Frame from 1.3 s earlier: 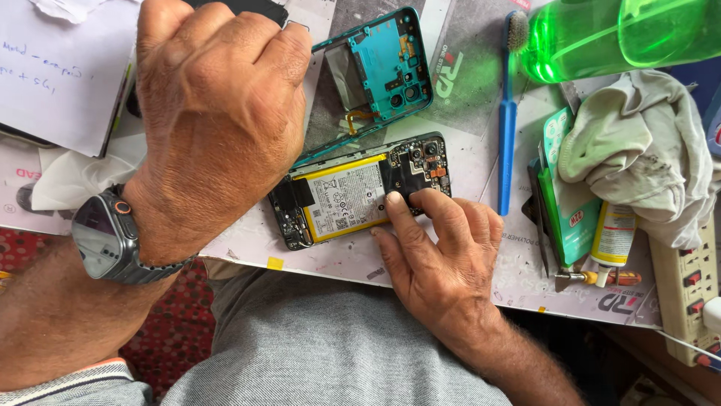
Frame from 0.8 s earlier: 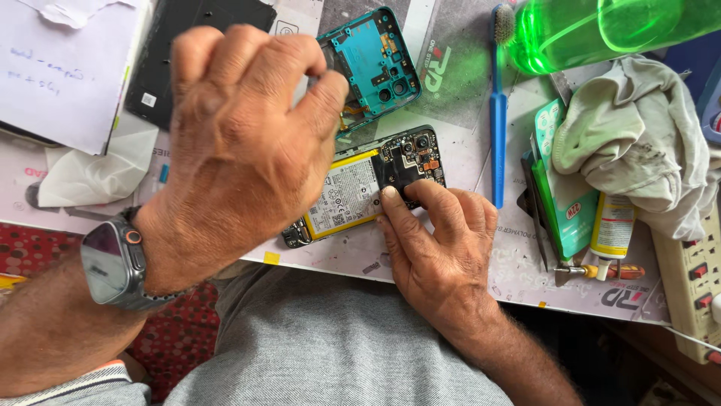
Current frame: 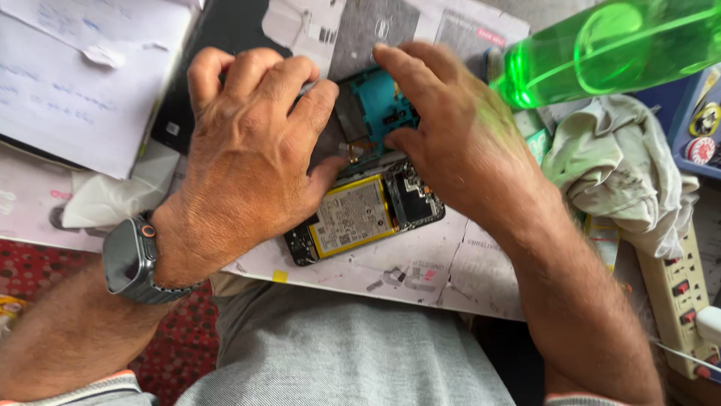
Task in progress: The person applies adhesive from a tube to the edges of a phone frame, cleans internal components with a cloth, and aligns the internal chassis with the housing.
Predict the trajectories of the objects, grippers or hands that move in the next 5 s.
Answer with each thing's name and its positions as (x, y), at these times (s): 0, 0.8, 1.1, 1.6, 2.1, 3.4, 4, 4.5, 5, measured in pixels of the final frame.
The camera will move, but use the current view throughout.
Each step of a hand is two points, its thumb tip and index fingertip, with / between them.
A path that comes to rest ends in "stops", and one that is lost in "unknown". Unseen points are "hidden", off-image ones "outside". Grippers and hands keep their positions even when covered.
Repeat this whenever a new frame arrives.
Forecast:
teal phone housing frame: (355, 115) (332, 145) (349, 166) (348, 158) (344, 145) (330, 159) (306, 137) (304, 140) (336, 157)
metal tweezers: (529, 241) (529, 241) (529, 241) (529, 241) (529, 241) (529, 241) (529, 241) (529, 241) (546, 246)
left hand: (342, 163)/(332, 90) (370, 240)/(375, 188) (378, 228)/(373, 190) (368, 229)/(375, 198) (377, 231)/(377, 198) (373, 222)/(379, 187) (365, 219)/(369, 184) (366, 223)/(370, 189) (382, 234)/(380, 193)
right hand: (390, 141)/(381, 45) (419, 123)/(420, 113) (429, 144)/(432, 132) (428, 153)/(435, 137) (429, 138)/(425, 112) (413, 135)/(406, 124) (457, 172)/(466, 140) (550, 258)/(565, 251) (548, 264)/(557, 263)

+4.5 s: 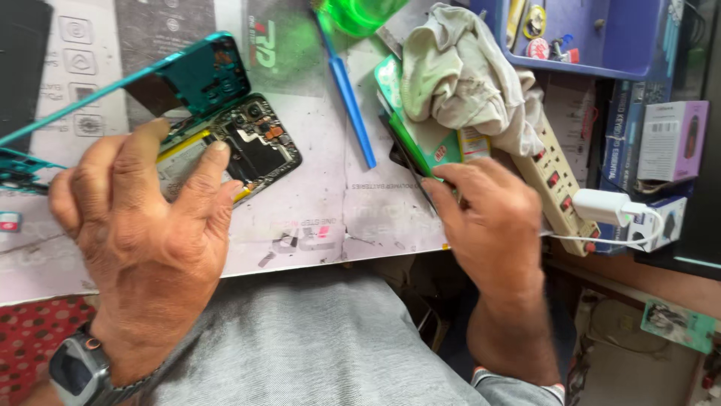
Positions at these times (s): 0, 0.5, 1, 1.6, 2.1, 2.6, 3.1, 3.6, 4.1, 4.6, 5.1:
teal phone housing frame: (118, 107) (132, 123) (110, 116) (94, 104) (84, 114) (68, 93) stops
metal tweezers: (412, 171) (417, 168) (425, 163) (350, 66) (245, 50) (345, 67) (307, 91) (312, 75) (296, 83) (313, 99) (316, 103)
left hand: (236, 192)/(224, 151) (256, 199)/(236, 153) (252, 202)/(228, 157) (248, 200)/(223, 155) (244, 196)/(224, 152) (244, 199)/(218, 153) (244, 201)/(219, 155) (239, 199)/(220, 154) (236, 198)/(221, 152) (246, 195)/(222, 152) (194, 185)/(159, 122)
right hand: (428, 182)/(438, 171) (433, 190)/(440, 186) (375, 182)/(382, 137) (280, 47)/(263, 47) (226, 54)/(210, 37) (274, 62)/(300, 73) (280, 109)/(274, 83) (268, 108)/(268, 80) (263, 109)/(266, 89) (259, 118)/(268, 101) (264, 123)/(271, 104)

